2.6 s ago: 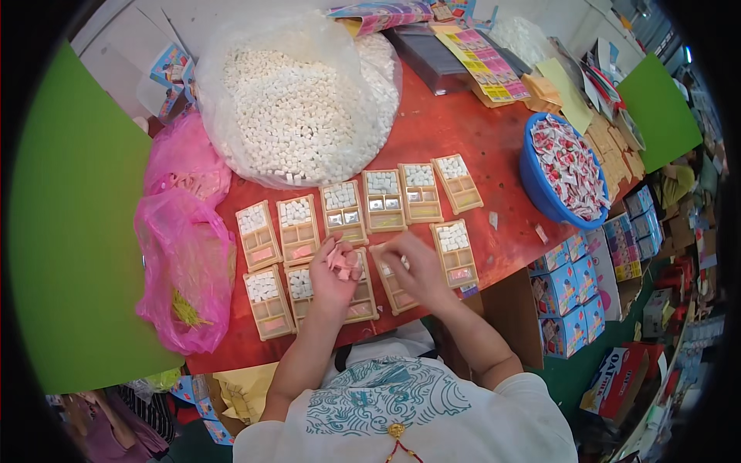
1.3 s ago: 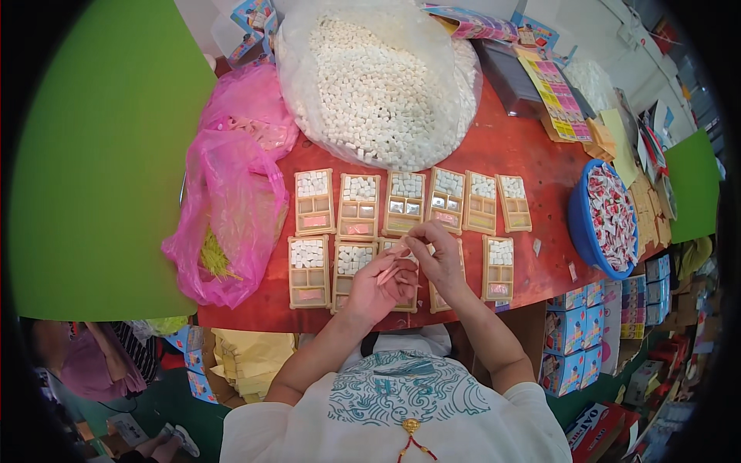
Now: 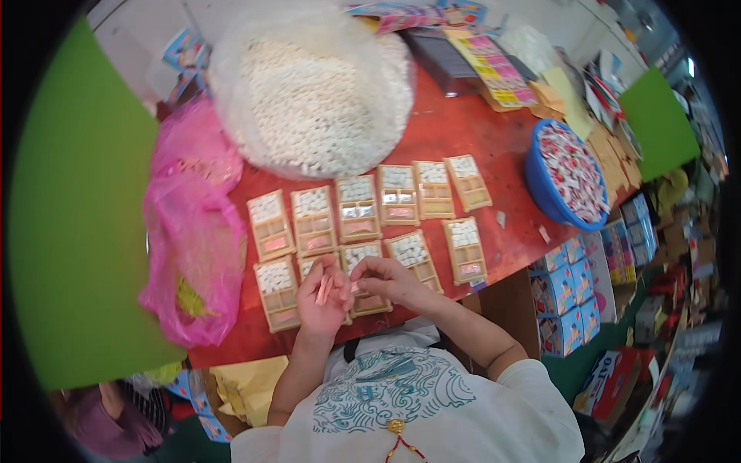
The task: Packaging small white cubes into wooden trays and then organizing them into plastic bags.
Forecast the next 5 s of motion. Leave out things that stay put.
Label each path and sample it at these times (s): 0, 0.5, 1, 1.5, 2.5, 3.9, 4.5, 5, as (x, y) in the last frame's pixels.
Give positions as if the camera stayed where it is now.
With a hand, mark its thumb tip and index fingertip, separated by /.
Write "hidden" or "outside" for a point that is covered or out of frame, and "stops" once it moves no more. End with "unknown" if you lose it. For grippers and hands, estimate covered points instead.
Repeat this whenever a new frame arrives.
handful of pink packets: (325, 288) (338, 288) (357, 290) (370, 292) (386, 301) hidden hidden hidden
left hand: (316, 265)/(334, 257) (327, 269)/(343, 262) (345, 266)/(374, 258) (366, 267)/(392, 257) (372, 270)/(409, 269) (253, 195)/(257, 189) (224, 200)/(216, 181) (157, 151)/(158, 147)
right hand: (358, 284)/(355, 281) (441, 210)/(441, 204) (383, 296)/(365, 279) (449, 231)/(446, 222) (406, 295)/(391, 281) (375, 290)/(372, 284) (397, 279)/(394, 274) (404, 274)/(402, 270)

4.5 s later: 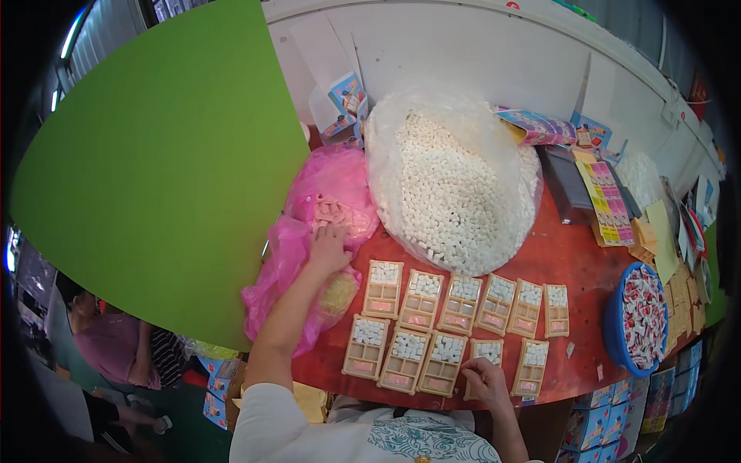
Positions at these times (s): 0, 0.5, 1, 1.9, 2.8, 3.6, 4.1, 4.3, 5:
left hand: (344, 247)/(342, 227) (302, 178)/(303, 174) (313, 203)/(314, 178) (305, 207)/(310, 198) (393, 320)/(394, 309) (381, 279)/(372, 259) (399, 292)/(385, 258) (407, 295)/(397, 258) (423, 306)/(427, 272)
right hand: (465, 372)/(464, 367) (473, 370)/(472, 366) (476, 369)/(477, 365) (474, 372)/(475, 367) (464, 383)/(465, 378) (469, 381)/(470, 376) (460, 380)/(461, 375) (460, 378)/(462, 372) (476, 376)/(479, 373)

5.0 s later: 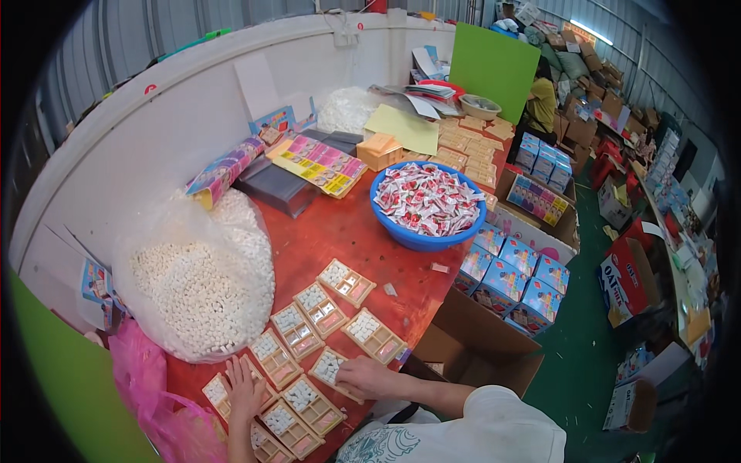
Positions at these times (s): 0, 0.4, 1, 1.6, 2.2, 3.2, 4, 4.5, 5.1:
left hand: (264, 381)/(241, 358) (244, 379)/(223, 357) (308, 416)/(299, 399) (320, 412)/(311, 397) (323, 398)/(318, 381) (220, 332)/(221, 319) (218, 357)/(219, 353) (224, 355)/(221, 355) (192, 347)/(193, 338)
right hand: (343, 386)/(342, 381) (391, 297)/(387, 278) (411, 194)/(412, 190) (412, 214)/(412, 210) (374, 287)/(373, 281) (353, 390)/(349, 388) (261, 298)/(253, 296) (244, 288)/(240, 285) (243, 286)/(236, 279)

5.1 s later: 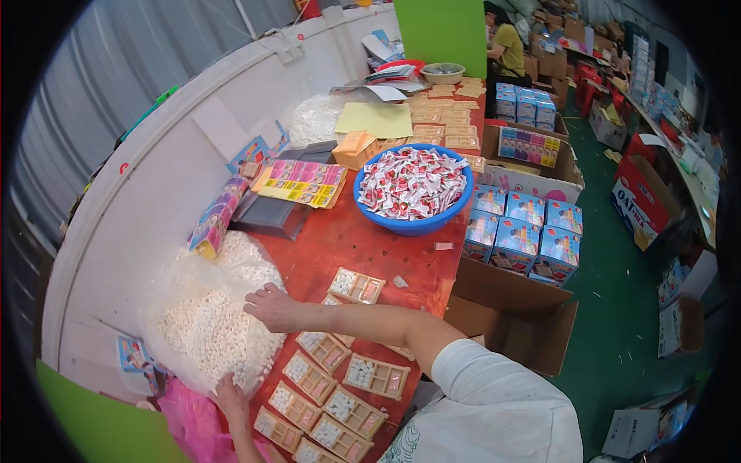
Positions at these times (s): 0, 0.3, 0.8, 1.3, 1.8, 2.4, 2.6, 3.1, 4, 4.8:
blue basin of sachets: (413, 188) (413, 188) (416, 183) (413, 197) (398, 207) stops
left hand: (235, 384)/(234, 375) (224, 394)/(223, 381) (334, 409)/(334, 398) (359, 400)/(359, 390) (369, 403)/(368, 393) (374, 417)/(372, 407) (384, 416)/(381, 405) (364, 425)/(357, 414) (354, 438)/(353, 430) (396, 378)/(399, 366)
right hand: (265, 315)/(256, 311) (309, 331)/(292, 327) (413, 227)/(410, 220) (407, 248)/(406, 241) (373, 263)/(371, 247) (453, 251)/(451, 239) (446, 253)/(443, 247) (411, 281)/(411, 279) (341, 281)/(334, 276) (400, 210)/(391, 199)

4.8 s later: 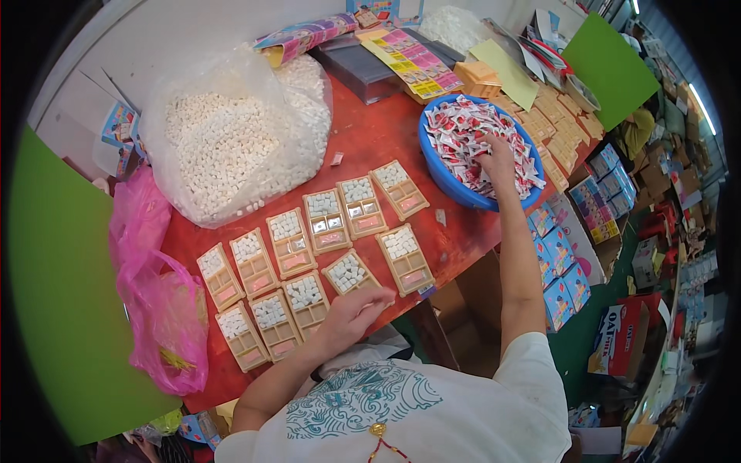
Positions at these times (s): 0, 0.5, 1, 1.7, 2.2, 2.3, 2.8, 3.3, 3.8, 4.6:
handful of red-and-white sachets: hidden (450, 171) (361, 236) (356, 279) (371, 287) (369, 289) (359, 295) (356, 306) (351, 298) (352, 306)
red-and-white sachet: hidden hidden hidden hidden hidden hidden hidden hidden (353, 260) (375, 218)
left hand: (381, 305)/(390, 295) (411, 181)/(426, 177) (350, 237)/(358, 206) (346, 252)/(360, 245) (358, 264)/(372, 262) (355, 267)/(370, 265) (346, 273)/(364, 272) (339, 276)/(365, 275) (334, 273)/(364, 274) (341, 282)/(360, 280)
right hand: (480, 154)/(480, 139) (449, 171)/(449, 160) (357, 251)/(361, 207) (354, 263)/(353, 257) (416, 192)/(415, 188) (414, 199)/(411, 193) (410, 219)/(408, 205) (351, 288)/(346, 276) (352, 258)/(351, 258) (385, 211)/(387, 211)

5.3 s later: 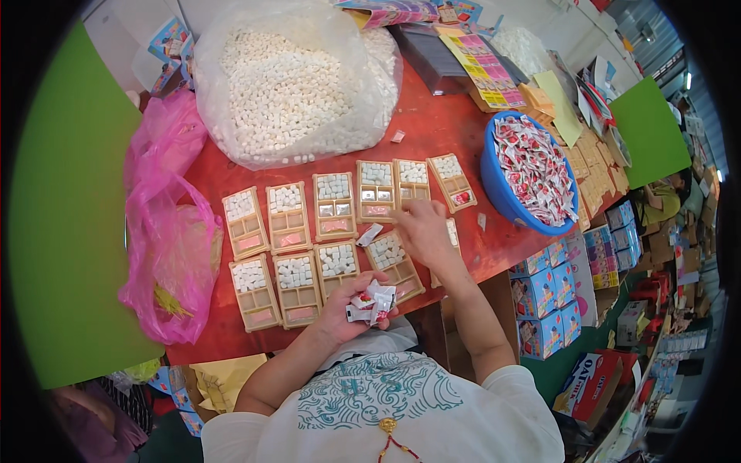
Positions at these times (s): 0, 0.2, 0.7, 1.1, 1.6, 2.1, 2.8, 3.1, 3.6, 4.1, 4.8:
handful of red-and-white sachets: (372, 303) (367, 308) (355, 297) (351, 290) (344, 288) (332, 285) (315, 298) (314, 295) (295, 297) (287, 305) (280, 307)
red-and-white sachet: (369, 235) (367, 238) (381, 214) stops
left hand: (366, 275)/(385, 277) (360, 280)/(381, 281) (347, 272)/(367, 270) (336, 267)/(359, 263) (328, 265)/(350, 253) (312, 262)/(333, 250) (299, 271)/(316, 258) (294, 274)/(313, 261) (275, 277)/(293, 262) (268, 284)/(284, 269) (258, 283)/(271, 266)
right hand: (406, 222)/(403, 214) (385, 235)/(379, 230) (393, 210)/(392, 210) (390, 207)/(386, 203) (357, 268)/(357, 260) (352, 236)/(347, 231) (323, 289)/(312, 281) (309, 239)/(300, 233) (315, 258)/(295, 247) (301, 303)/(289, 295) (289, 300)/(274, 288)

